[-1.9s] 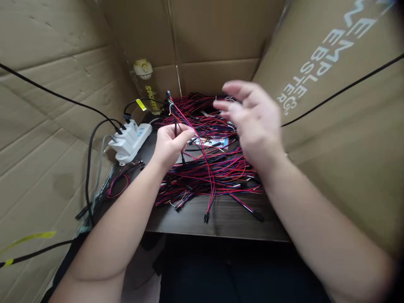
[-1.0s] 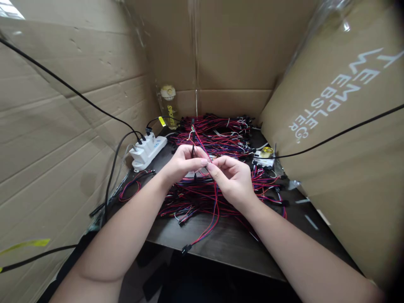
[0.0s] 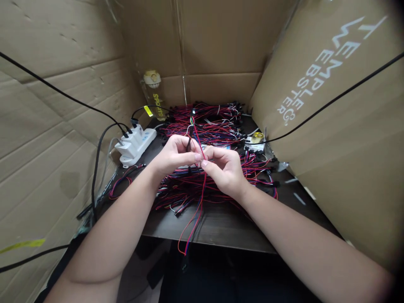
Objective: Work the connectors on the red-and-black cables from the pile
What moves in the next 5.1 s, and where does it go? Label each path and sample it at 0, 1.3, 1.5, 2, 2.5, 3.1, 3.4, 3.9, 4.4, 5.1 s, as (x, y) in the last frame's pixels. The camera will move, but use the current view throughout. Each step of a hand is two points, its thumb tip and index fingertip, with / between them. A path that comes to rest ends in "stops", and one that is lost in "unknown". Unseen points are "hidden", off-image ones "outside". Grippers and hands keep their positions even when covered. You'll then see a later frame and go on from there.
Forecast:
red-and-black cable with connectors: (204, 183) (215, 186) (216, 189) (218, 187) (209, 186) (214, 189) (221, 192) (210, 198) (208, 193) (205, 196)
left hand: (205, 160)/(201, 158) (192, 137)/(199, 139) (184, 143)/(197, 139) (178, 130)/(188, 142) (196, 141)/(195, 143) (197, 146)/(199, 149) (202, 149)/(197, 154) (208, 148)/(198, 151) (209, 141)/(198, 148) (204, 150)/(202, 161)
right hand: (200, 162)/(203, 168) (194, 154)/(201, 160) (194, 157)/(201, 161) (194, 156)/(201, 162) (190, 164)/(200, 169) (194, 158)/(200, 168) (197, 163)/(207, 174) (198, 163)/(197, 171) (205, 157)/(201, 160) (204, 154)/(203, 162)

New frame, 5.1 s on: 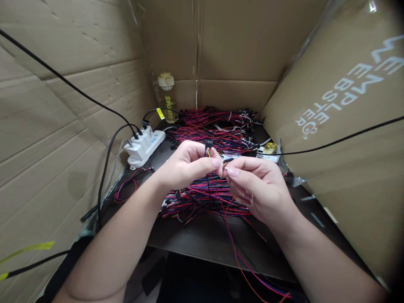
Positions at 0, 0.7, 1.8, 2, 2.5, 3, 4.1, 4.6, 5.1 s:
red-and-black cable with connectors: (225, 217) (227, 221) (224, 221) (225, 222) (230, 223) (231, 222) (230, 218) (234, 222) (231, 218)
left hand: (226, 164)/(220, 175) (227, 166)/(221, 177) (236, 176)/(224, 174) (235, 174)/(224, 174) (228, 188)/(221, 188) (231, 166)/(226, 164) (227, 169)/(230, 161) (228, 156)/(227, 160) (226, 154)/(228, 155)
right hand: (226, 168)/(223, 177) (228, 168)/(224, 179) (227, 170)/(234, 187) (227, 171)/(233, 186) (225, 172)/(231, 186) (228, 165)/(228, 178) (225, 162)/(227, 174) (222, 161)/(222, 169) (223, 159)/(220, 167)

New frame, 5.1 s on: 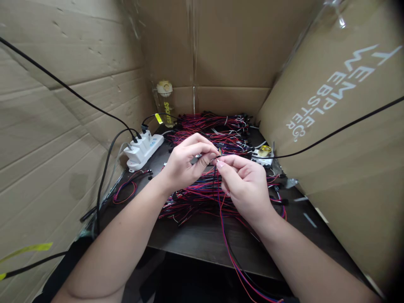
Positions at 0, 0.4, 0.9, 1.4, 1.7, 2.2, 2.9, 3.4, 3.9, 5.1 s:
red-and-black cable with connectors: (221, 215) (219, 214) (216, 220) (212, 222) (210, 222) (208, 222) (191, 222) (193, 228) (210, 227) (204, 236)
left hand: (217, 155)/(219, 156) (210, 156)/(220, 155) (219, 157)/(218, 166) (221, 159)/(218, 167) (223, 161)/(218, 172) (223, 160)/(213, 177) (215, 172)/(206, 178) (215, 178)/(203, 181) (216, 171)/(214, 178) (212, 181)/(201, 187)
right hand: (214, 160)/(212, 167) (214, 164)/(211, 170) (210, 170)/(210, 177) (211, 171)/(211, 178) (215, 171)/(210, 177) (212, 173)/(207, 179) (211, 177)/(209, 183) (208, 180)/(208, 186) (216, 173)/(213, 177) (207, 182)/(204, 185)

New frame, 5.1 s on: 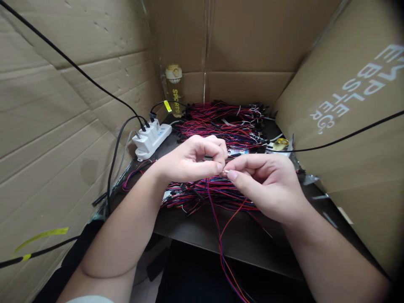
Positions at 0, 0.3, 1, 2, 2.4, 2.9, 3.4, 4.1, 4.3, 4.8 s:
red-and-black cable with connectors: (218, 229) (218, 230) (218, 230) (226, 224) (230, 223) (215, 213) (213, 203) (208, 199) (208, 200) (234, 157)
left hand: (228, 172)/(216, 178) (224, 169)/(212, 176) (225, 168)/(212, 171) (215, 156)/(211, 161) (215, 156)/(213, 161) (219, 150)/(221, 144) (231, 154)/(232, 135) (233, 166)/(248, 141) (236, 184)/(246, 123) (218, 192)/(215, 189)
right hand: (222, 173)/(218, 176) (222, 175)/(217, 177) (220, 173)/(216, 174) (222, 163)/(223, 166) (221, 162)/(218, 160) (232, 150)/(221, 156) (223, 154)/(218, 152) (228, 157)/(225, 158) (233, 152)/(238, 161) (306, 118)/(303, 122)

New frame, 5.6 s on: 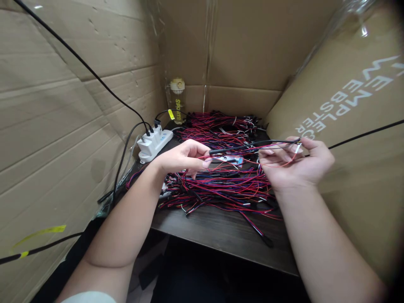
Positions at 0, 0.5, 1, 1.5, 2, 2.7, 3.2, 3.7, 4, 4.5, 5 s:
red-and-black cable with connectors: (232, 151) (228, 146) (228, 148) (232, 141) (225, 155) (230, 144) (222, 138) (217, 144) (218, 145) (218, 143) hidden
left hand: (213, 171)/(203, 168) (195, 147)/(191, 157) (187, 143)/(192, 151) (170, 128)/(171, 140) (189, 159)/(181, 163) (179, 133)/(180, 137) (180, 139)/(184, 140) (185, 139)/(183, 141) (185, 140)/(183, 141) (184, 148)/(182, 139) (179, 144)/(181, 139)
right hand: (301, 141)/(300, 148) (309, 144)/(315, 151) (307, 143)/(312, 150) (322, 143)/(315, 143) (300, 144)/(305, 151) (295, 141)/(305, 149) (265, 129)/(267, 135) (253, 144)/(255, 147) (254, 146)/(257, 148) (257, 141)/(262, 139) (239, 153)/(239, 153)

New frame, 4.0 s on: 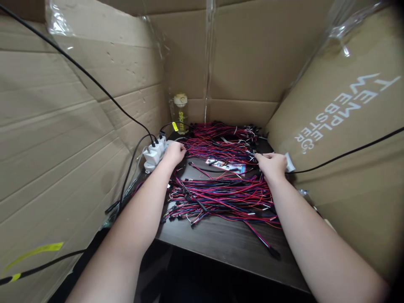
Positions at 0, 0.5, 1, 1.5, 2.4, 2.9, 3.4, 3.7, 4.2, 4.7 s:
red-and-black cable with connectors: (230, 204) (230, 204) (230, 204) (230, 202) (226, 195) (227, 166) (232, 100) (255, 155) (278, 202) (218, 209)
left hand: (188, 150)/(186, 151) (187, 157)/(186, 148) (182, 154)/(184, 149) (191, 170)/(197, 165) (210, 169)/(205, 166) (209, 187)/(218, 169) (213, 203)/(218, 198) (211, 192)/(214, 185) (214, 174)/(215, 172) (206, 163)/(208, 169)
right hand: (255, 154)/(259, 156) (258, 150)/(262, 148) (241, 162)/(241, 162) (232, 160)/(230, 160) (209, 181)/(206, 168) (235, 143)/(229, 149) (241, 51)/(238, 69) (239, 120)/(241, 136) (249, 140)/(242, 153) (206, 175)/(208, 187)

